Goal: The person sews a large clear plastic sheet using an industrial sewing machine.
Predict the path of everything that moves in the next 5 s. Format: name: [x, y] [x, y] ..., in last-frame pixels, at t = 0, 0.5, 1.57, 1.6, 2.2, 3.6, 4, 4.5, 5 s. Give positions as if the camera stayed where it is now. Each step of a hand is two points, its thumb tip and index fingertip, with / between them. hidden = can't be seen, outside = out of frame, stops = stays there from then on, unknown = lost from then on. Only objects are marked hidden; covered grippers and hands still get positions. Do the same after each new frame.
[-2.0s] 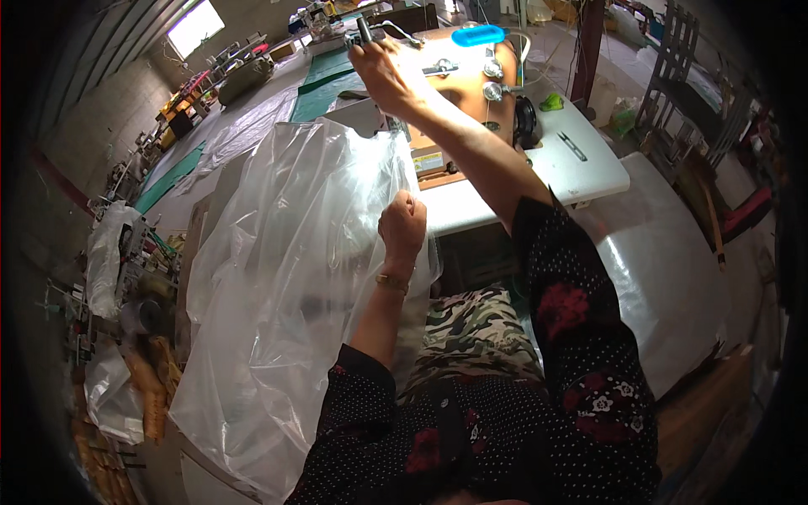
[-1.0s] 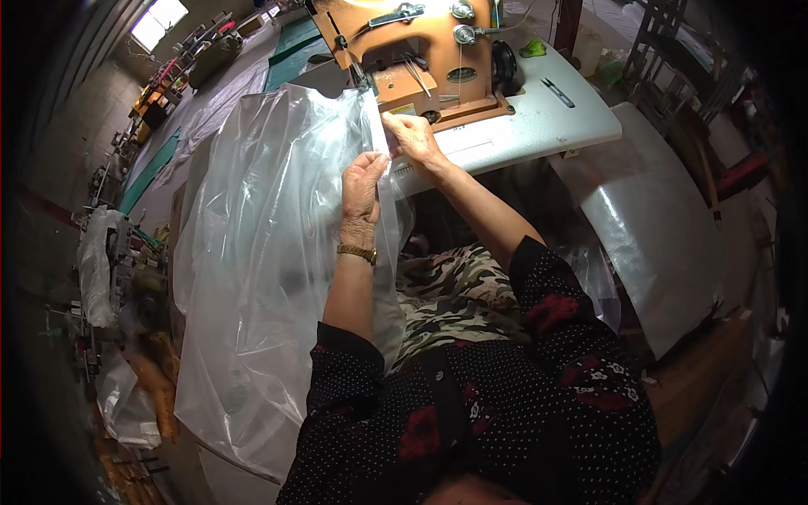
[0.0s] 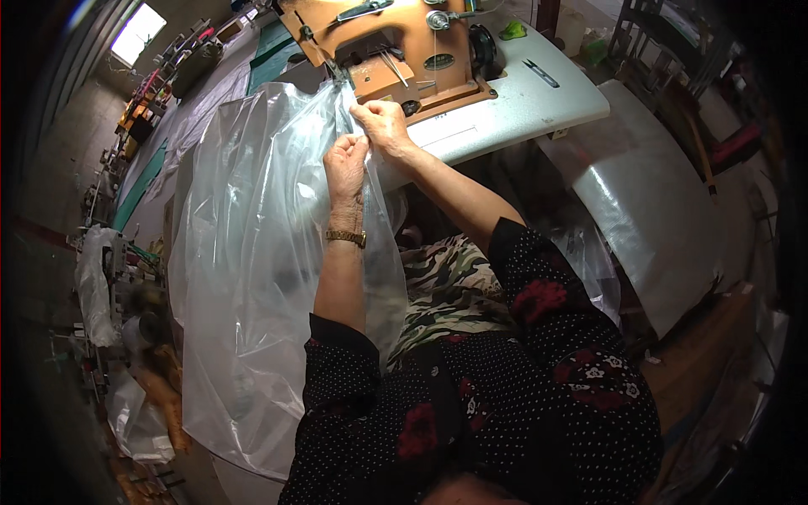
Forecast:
large clear plastic sheet: [268, 252] [266, 278] [275, 315] [276, 315] [269, 303] [263, 276] [265, 318] [255, 317] [254, 319]
left hand: [364, 133]/[367, 142] [381, 257]/[372, 249] [364, 272]/[357, 260] [366, 271]/[358, 260] [365, 280]/[367, 275] [340, 285]/[339, 280] [345, 291]/[340, 271] [354, 278]/[330, 264] [341, 272]/[337, 272]
right hand: [350, 107]/[357, 124] [387, 222]/[388, 206] [382, 283]/[389, 279] [381, 282]/[389, 277] [387, 297]/[388, 292] [337, 246]/[332, 241] [347, 181]/[339, 175] [347, 242]/[338, 221] [344, 250]/[342, 233]

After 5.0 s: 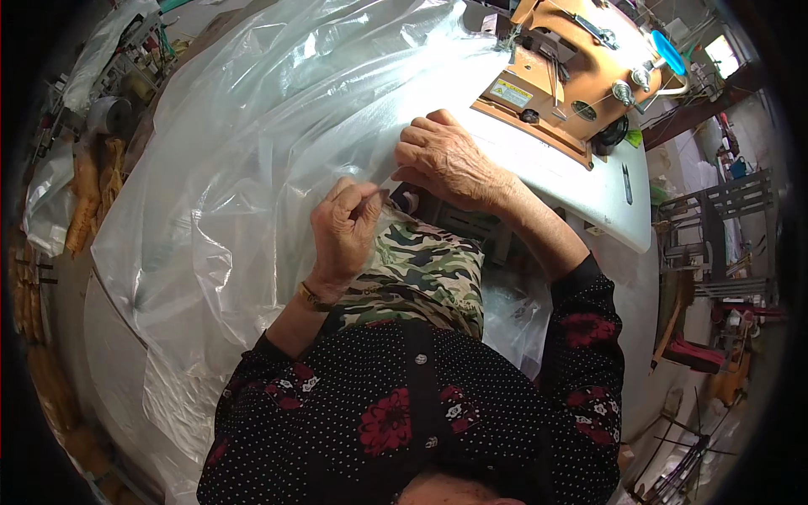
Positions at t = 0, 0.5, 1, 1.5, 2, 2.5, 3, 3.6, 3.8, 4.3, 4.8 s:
large clear plastic sheet: [252, 170] [250, 181] [248, 183] [244, 177] [248, 174] [252, 175] [293, 138] [334, 112] [336, 109] [339, 106] [333, 96]
left hand: [380, 195]/[375, 192] [378, 199]/[391, 175] [395, 187]/[405, 157] [384, 169]/[395, 146] [375, 161]/[386, 139] [389, 193]/[405, 172] [424, 219]/[441, 198] [433, 208]/[449, 194] [436, 197]/[453, 180] [462, 161]/[464, 155] [478, 107]/[478, 102]
right hand: [398, 178]/[412, 163] [406, 170]/[423, 152] [427, 144]/[445, 128] [461, 92]/[473, 88] [471, 76]/[494, 69] [468, 72]/[485, 62] [493, 84]/[500, 67] [484, 85]/[491, 64] [484, 84]/[490, 63] [490, 83]/[493, 64] [492, 83]/[497, 64]

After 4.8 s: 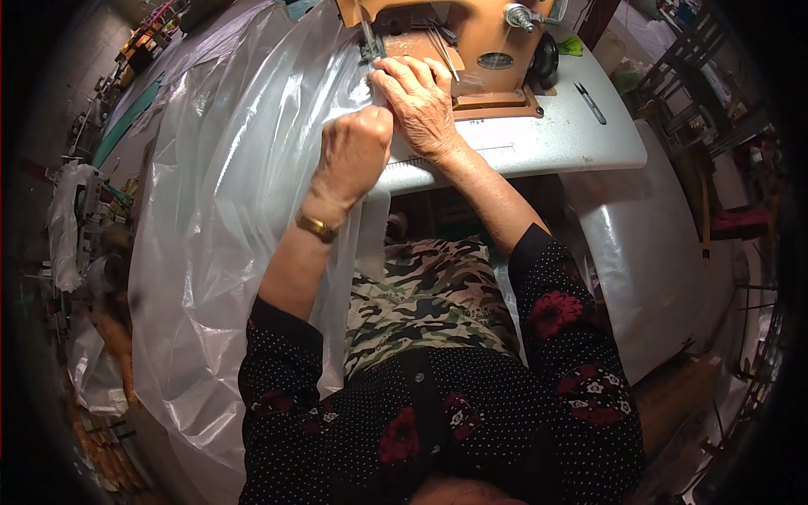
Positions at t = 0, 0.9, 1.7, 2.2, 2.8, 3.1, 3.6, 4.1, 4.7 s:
large clear plastic sheet: [246, 215] [237, 273] [241, 329] [252, 337] [239, 298] [185, 263] [221, 310] [241, 356] [233, 375]
left hand: [383, 131]/[378, 128] [356, 320]/[337, 292] [353, 339]/[349, 342] [377, 383]/[366, 370] [326, 314]/[307, 294] [192, 356]/[180, 338] [316, 332]/[295, 310] [359, 345]/[325, 315] [308, 357]/[306, 355]
right hand: [383, 97]/[374, 75] [385, 232]/[392, 211] [399, 348]/[409, 344] [375, 330]/[379, 314] [338, 339]/[345, 336] [383, 372]/[377, 370] [403, 364]/[407, 359] [411, 359]/[417, 360] [380, 374]/[377, 378]

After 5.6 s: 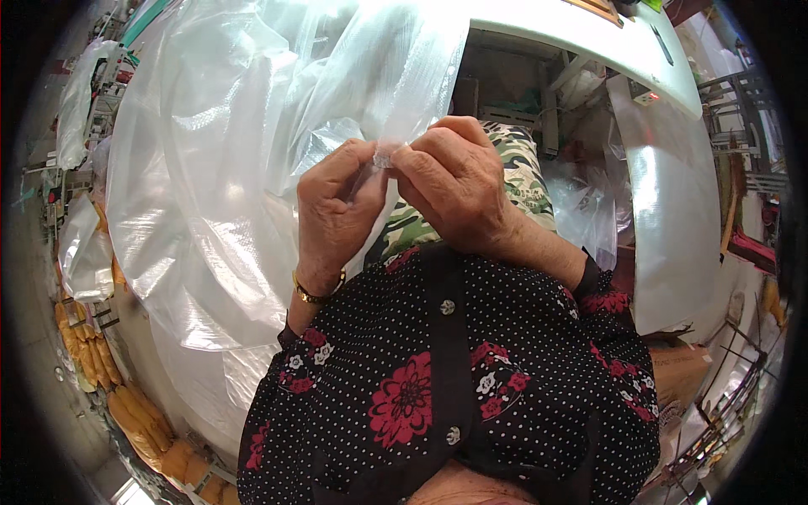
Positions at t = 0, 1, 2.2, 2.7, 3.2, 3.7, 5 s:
large clear plastic sheet: [246, 158] [268, 69] [277, 167] [271, 176] [263, 198] [264, 196] [279, 52]
left hand: [385, 165]/[385, 151] [382, 154]/[383, 152] [446, 172]/[444, 176] [438, 174]/[434, 177] [432, 171]/[422, 129] [420, 169]/[412, 120] [384, 145]/[396, 115]
right hand: [402, 173]/[396, 154] [271, 70]/[270, 42] [467, 143]/[468, 136] [456, 155]/[442, 150] [444, 156]/[427, 147] [436, 148]/[425, 143] [432, 86]/[447, 58]

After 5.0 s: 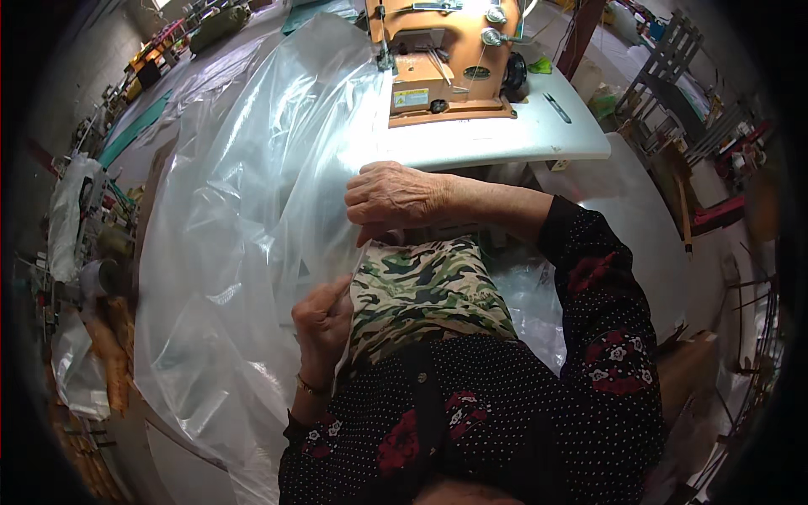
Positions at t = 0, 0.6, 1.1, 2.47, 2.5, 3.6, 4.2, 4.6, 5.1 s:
large clear plastic sheet: [252, 234] [255, 206] [261, 202] [266, 214] [265, 215] [283, 185] [280, 180] [277, 183] [259, 173]
left hand: [342, 296]/[346, 273] [320, 293]/[321, 277] [323, 295]/[323, 277] [332, 298]/[334, 280] [333, 298]/[336, 279] [392, 255]/[394, 247] [392, 190]/[396, 172] [392, 183]/[397, 171] [386, 120]/[387, 112]
right hand: [367, 244]/[373, 219] [365, 189]/[378, 165] [369, 168]/[385, 147] [374, 127]/[382, 108] [374, 127]/[381, 108] [380, 93]/[379, 107] [383, 158]/[361, 151] [394, 124]/[386, 103] [392, 103]/[384, 85]

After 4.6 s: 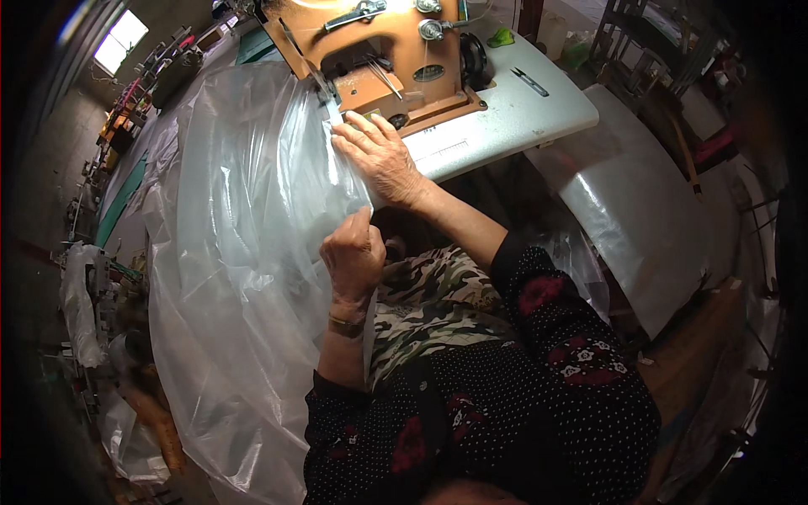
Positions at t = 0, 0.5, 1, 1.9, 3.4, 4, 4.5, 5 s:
large clear plastic sheet: [252, 259] [234, 250] [233, 255] [232, 250] [227, 259] [225, 271] [222, 270] [227, 281]
small dark thread snips: [530, 82] [530, 82] [530, 82] [530, 82] hidden [458, 145] [312, 97] [313, 118]
left hand: [366, 225]/[368, 210] [343, 155]/[343, 146] [340, 160]/[339, 158] [340, 172]/[340, 161] [303, 135]/[304, 118] [280, 146]/[277, 147] [280, 152]/[277, 150] [279, 153]/[276, 152]
right hand: [352, 157]/[337, 137] [345, 133]/[330, 117] [346, 131]/[331, 116] [345, 130]/[330, 117] [529, 85]/[530, 87] [462, 156]/[462, 130] [318, 107]/[319, 93] [326, 132]/[321, 111]

